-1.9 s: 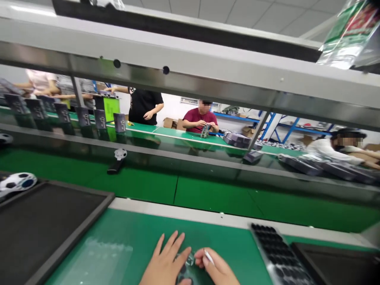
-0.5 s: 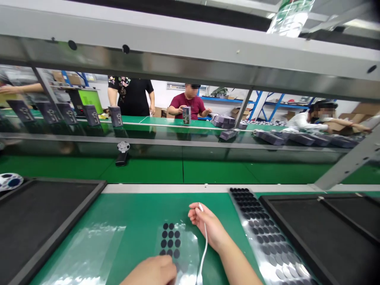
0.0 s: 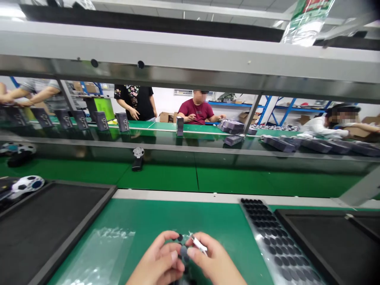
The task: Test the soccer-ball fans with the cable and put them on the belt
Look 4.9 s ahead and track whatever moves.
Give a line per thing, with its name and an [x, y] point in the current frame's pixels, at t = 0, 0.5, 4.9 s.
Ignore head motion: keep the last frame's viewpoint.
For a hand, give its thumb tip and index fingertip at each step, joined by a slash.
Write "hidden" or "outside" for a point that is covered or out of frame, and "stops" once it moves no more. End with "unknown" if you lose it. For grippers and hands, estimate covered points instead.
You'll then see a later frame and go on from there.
white charging cable: [200, 245] [203, 250] [190, 235]
soccer-ball handheld fan: [138, 158] [138, 158] [169, 228]
left hand: [181, 252]/[176, 239] [181, 252]/[179, 240] [173, 228]/[181, 226]
right hand: [188, 249]/[188, 248] [188, 255]/[195, 258] [185, 237]/[182, 241]

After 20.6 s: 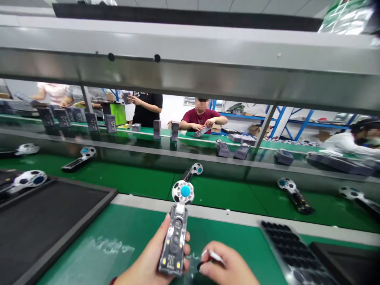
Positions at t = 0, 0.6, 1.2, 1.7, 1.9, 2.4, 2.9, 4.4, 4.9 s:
white charging cable: hidden [203, 261] [201, 270] [201, 269] [204, 266] [204, 266] [218, 259] hidden hidden
soccer-ball handheld fan: [178, 224] [189, 245] [192, 242] [194, 238] [194, 237] [192, 236] [184, 232] [167, 176] [174, 179]
soccer-ball handheld fan: [80, 158] [80, 158] [80, 158] [80, 158] [80, 158] [80, 158] [80, 158] [80, 158] [138, 169]
left hand: [174, 218]/[187, 234] [182, 240]/[191, 247] [186, 242]/[191, 244] [184, 242]/[193, 243] [184, 241]/[194, 243] [182, 241]/[192, 244] [183, 250]/[190, 235] [173, 173]/[171, 168] [144, 169]/[145, 171]

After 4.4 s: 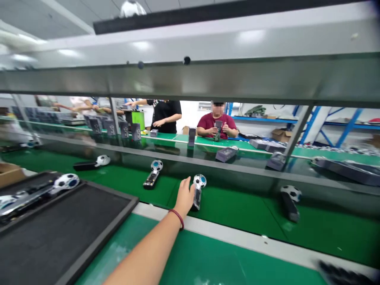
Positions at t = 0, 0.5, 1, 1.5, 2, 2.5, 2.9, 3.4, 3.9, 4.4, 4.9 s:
soccer-ball handheld fan: [198, 192] [209, 196] stops
soccer-ball handheld fan: [153, 174] [160, 177] outside outside outside outside outside outside outside outside outside
left hand: [194, 182]/[192, 176] [164, 176]/[164, 178] outside/[211, 274] outside/[208, 284] outside/[207, 284] outside/[207, 282] outside outside/[208, 283] outside/[204, 272] outside/[204, 271] outside/[201, 274]

